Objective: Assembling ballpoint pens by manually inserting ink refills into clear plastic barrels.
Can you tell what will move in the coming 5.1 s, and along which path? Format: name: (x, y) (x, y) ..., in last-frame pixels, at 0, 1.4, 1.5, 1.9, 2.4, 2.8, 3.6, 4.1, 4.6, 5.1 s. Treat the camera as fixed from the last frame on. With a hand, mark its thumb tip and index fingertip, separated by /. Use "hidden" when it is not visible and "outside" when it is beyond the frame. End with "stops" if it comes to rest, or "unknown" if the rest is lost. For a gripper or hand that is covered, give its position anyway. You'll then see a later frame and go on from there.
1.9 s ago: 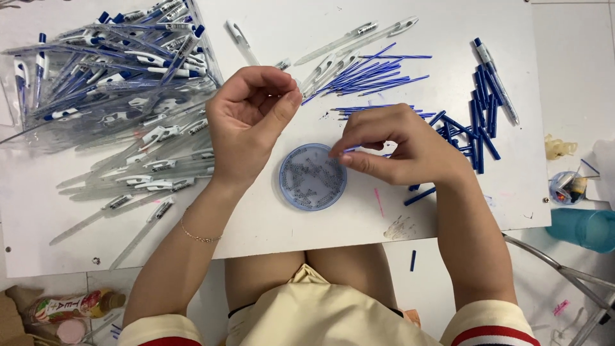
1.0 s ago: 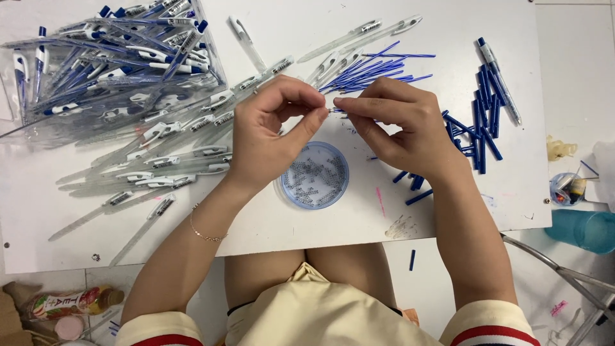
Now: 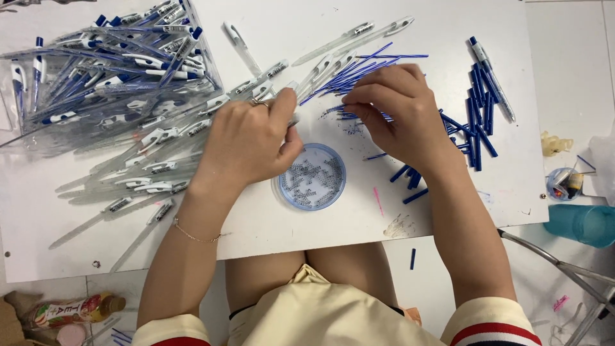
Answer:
clear pen barrel with white clip: (291, 120) (321, 117) (324, 118) (319, 102) (323, 106) (323, 114) (320, 115) (331, 118) (323, 105) (189, 57)
dark blue pen plunger tube: hidden (463, 75) (464, 76) (438, 83) (414, 79) (388, 93) (380, 107) (366, 114) (339, 103) (207, 35)
left hand: (284, 122)/(284, 94) (308, 121)/(317, 101) (311, 123)/(320, 98) (317, 113)/(311, 74) (327, 112)/(337, 95) (329, 120)/(340, 97) (313, 108)/(310, 126) (327, 116)/(319, 133) (320, 100)/(320, 102) (154, 61)/(152, 36)
right hand: (348, 109)/(349, 108) (460, 83)/(473, 67) (461, 84)/(469, 72) (451, 93)/(446, 76) (410, 75)/(411, 48) (405, 101)/(411, 74) (397, 116)/(408, 98) (369, 127)/(372, 113) (344, 117)/(341, 98) (377, 102)/(365, 92)

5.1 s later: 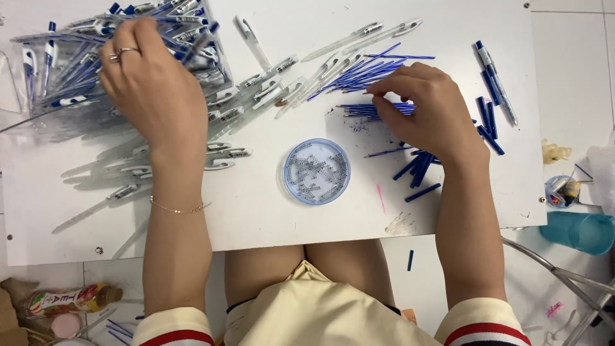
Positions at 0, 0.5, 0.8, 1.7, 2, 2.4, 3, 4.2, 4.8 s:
clear pen barrel with white clip: hidden (285, 91) (285, 91) (285, 91) (285, 91) (285, 91) (285, 91) (288, 97) (324, 109)
thin blue ink refill: hidden (373, 107) (384, 102) (385, 133) (384, 135) (381, 137) (373, 135) (380, 87) (364, 92)
small metal spring: hidden hidden hidden (329, 139) (329, 140) (335, 142) (339, 134) (366, 78) (354, 97)
left hand: (158, 52)/(157, 26) (328, 153)/(315, 147) (318, 168)/(320, 158) (329, 148)/(337, 122) (326, 146)/(339, 123) (328, 148)/(340, 129) (330, 131)/(335, 127) (280, 101)/(274, 88) (314, 119)/(334, 96)
right hand: (382, 100)/(371, 90) (382, 113)/(374, 103) (386, 111)/(383, 101) (383, 144)/(371, 139) (383, 146)/(371, 142) (381, 150)/(362, 137) (372, 145)/(351, 137) (391, 99)/(379, 84) (377, 90)/(370, 92)

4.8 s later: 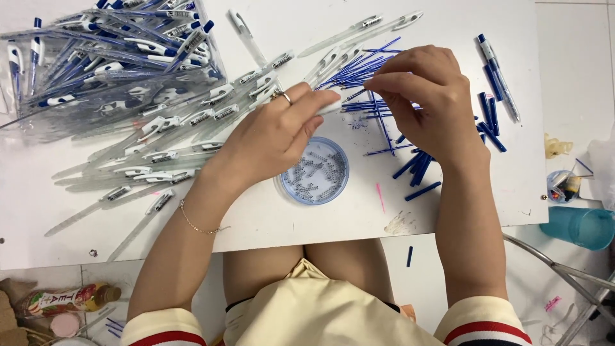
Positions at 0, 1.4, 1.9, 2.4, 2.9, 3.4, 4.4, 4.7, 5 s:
clear pen barrel with white clip: (322, 109) (321, 101) (311, 96) (314, 93) (330, 94) (332, 95) (339, 107) (290, 75) (165, 17)
dark blue pen plunger tube: hidden (440, 102) (441, 103) (449, 63) (394, 79) (386, 83) (358, 106) hidden hidden
left hand: (312, 118)/(333, 95) (323, 111)/(344, 86) (310, 109)/(332, 78) (320, 105)/(329, 69) (320, 92)/(330, 78) (329, 92)/(335, 81) (329, 104)/(336, 93) (281, 68)/(301, 64) (149, 35)/(161, 3)
right hand: (376, 89)/(369, 91) (403, 77)/(417, 59) (445, 117)/(436, 97) (449, 74)/(441, 50) (410, 91)/(416, 68) (401, 92)/(406, 75) (349, 108)/(347, 95) (352, 93)/(349, 57) (413, 52)/(412, 31)

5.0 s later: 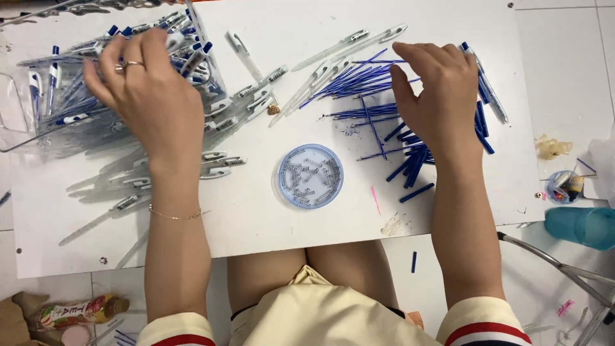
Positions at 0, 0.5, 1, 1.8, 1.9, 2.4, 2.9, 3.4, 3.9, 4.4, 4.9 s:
clear pen barrel with white clip: hidden hidden (324, 83) (324, 83) (324, 83) (324, 83) (324, 83) (324, 83) (324, 83) (315, 96) (310, 89)
thin blue ink refill: hidden (360, 97) (368, 100) (381, 87) (380, 88) (378, 89) (361, 111) (355, 114) (373, 83) (375, 77) (383, 70)
small metal spring: hidden hidden hidden hidden hidden (321, 177) (312, 125) (318, 122) (361, 85) (351, 77) (363, 72)
left hand: (156, 61)/(166, 33) (281, 101)/(281, 101) (311, 171)/(312, 169) (307, 180)/(307, 181) (308, 180)/(310, 180) (316, 177)/(327, 173) (306, 130)/(313, 111) (308, 132)/(316, 118) (297, 110)/(306, 96) (295, 117)/(301, 109) (281, 102)/(290, 95)
right hand: (399, 66)/(396, 47) (368, 99)/(363, 91) (377, 105)/(370, 96) (381, 90)/(375, 86) (380, 90)/(374, 88) (378, 92)/(372, 87) (371, 122)/(366, 114) (364, 117)/(355, 113) (381, 79)/(375, 85) (385, 77)/(378, 79) (397, 69)/(391, 67)

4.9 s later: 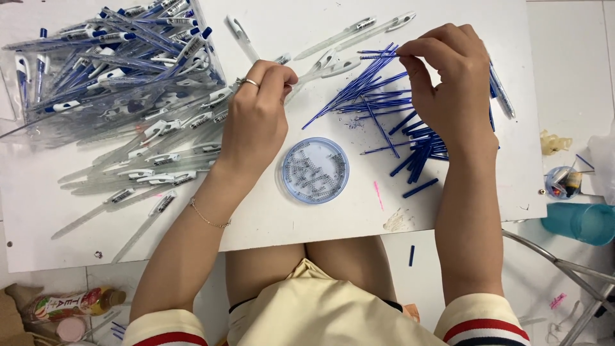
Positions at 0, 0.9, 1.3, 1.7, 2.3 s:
clear pen barrel with white clip: (315, 75) (307, 65) (317, 75) (326, 75) (322, 74)
dark blue pen plunger tube: hidden hidden (433, 116) (421, 114) (419, 56)
left hand: (283, 89)/(293, 81) (286, 88)/(302, 59) (288, 96)/(311, 72) (281, 87)/(313, 70) (289, 78)/(311, 68)
right hand: (407, 55)/(401, 52) (412, 96)/(409, 74) (432, 132)/(422, 108) (429, 122)/(421, 114) (404, 80)/(409, 52)

